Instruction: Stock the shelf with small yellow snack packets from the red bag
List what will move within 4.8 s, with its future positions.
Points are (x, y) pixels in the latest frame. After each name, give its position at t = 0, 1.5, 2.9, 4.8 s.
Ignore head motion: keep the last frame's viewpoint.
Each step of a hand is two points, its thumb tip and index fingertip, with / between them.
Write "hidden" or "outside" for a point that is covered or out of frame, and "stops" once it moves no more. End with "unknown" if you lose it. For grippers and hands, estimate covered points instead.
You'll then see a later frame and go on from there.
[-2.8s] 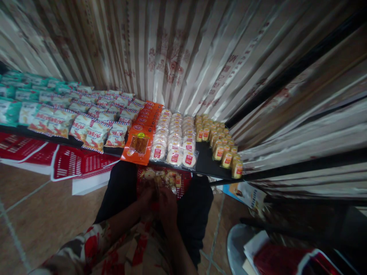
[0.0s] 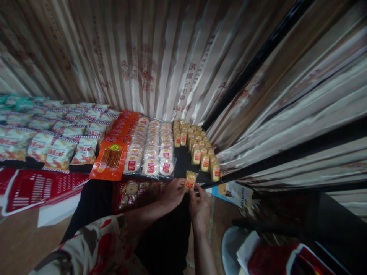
small yellow snack packet: (190, 180) (207, 170) (209, 167) hidden
left hand: (184, 186)/(188, 183) (203, 177)/(207, 172) (204, 173)/(207, 168) (194, 152)/(188, 148)
right hand: (193, 188)/(193, 184) (203, 179)/(209, 172) (206, 176)/(211, 165) (198, 149)/(199, 141)

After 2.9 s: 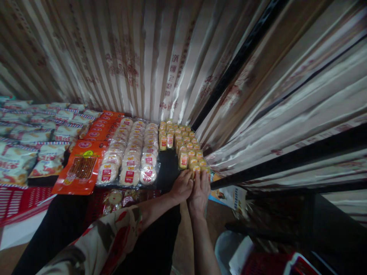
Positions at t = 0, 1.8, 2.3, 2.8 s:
left hand: (190, 179)/(194, 173) (180, 155)/(175, 150) (182, 154)/(178, 148) (180, 151)/(179, 146)
right hand: (193, 182)/(198, 170) (185, 152)/(186, 143) (185, 151)/(185, 143) (183, 149)/(184, 142)

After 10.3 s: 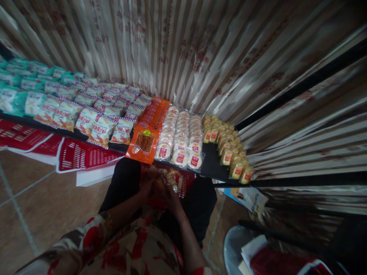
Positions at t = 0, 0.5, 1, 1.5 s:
small yellow snack packet: (160, 185) (164, 184) (176, 185) (201, 182)
right hand: (162, 193)/(162, 185) (164, 193)/(164, 188) (176, 194)/(175, 190) (203, 189)/(201, 185)

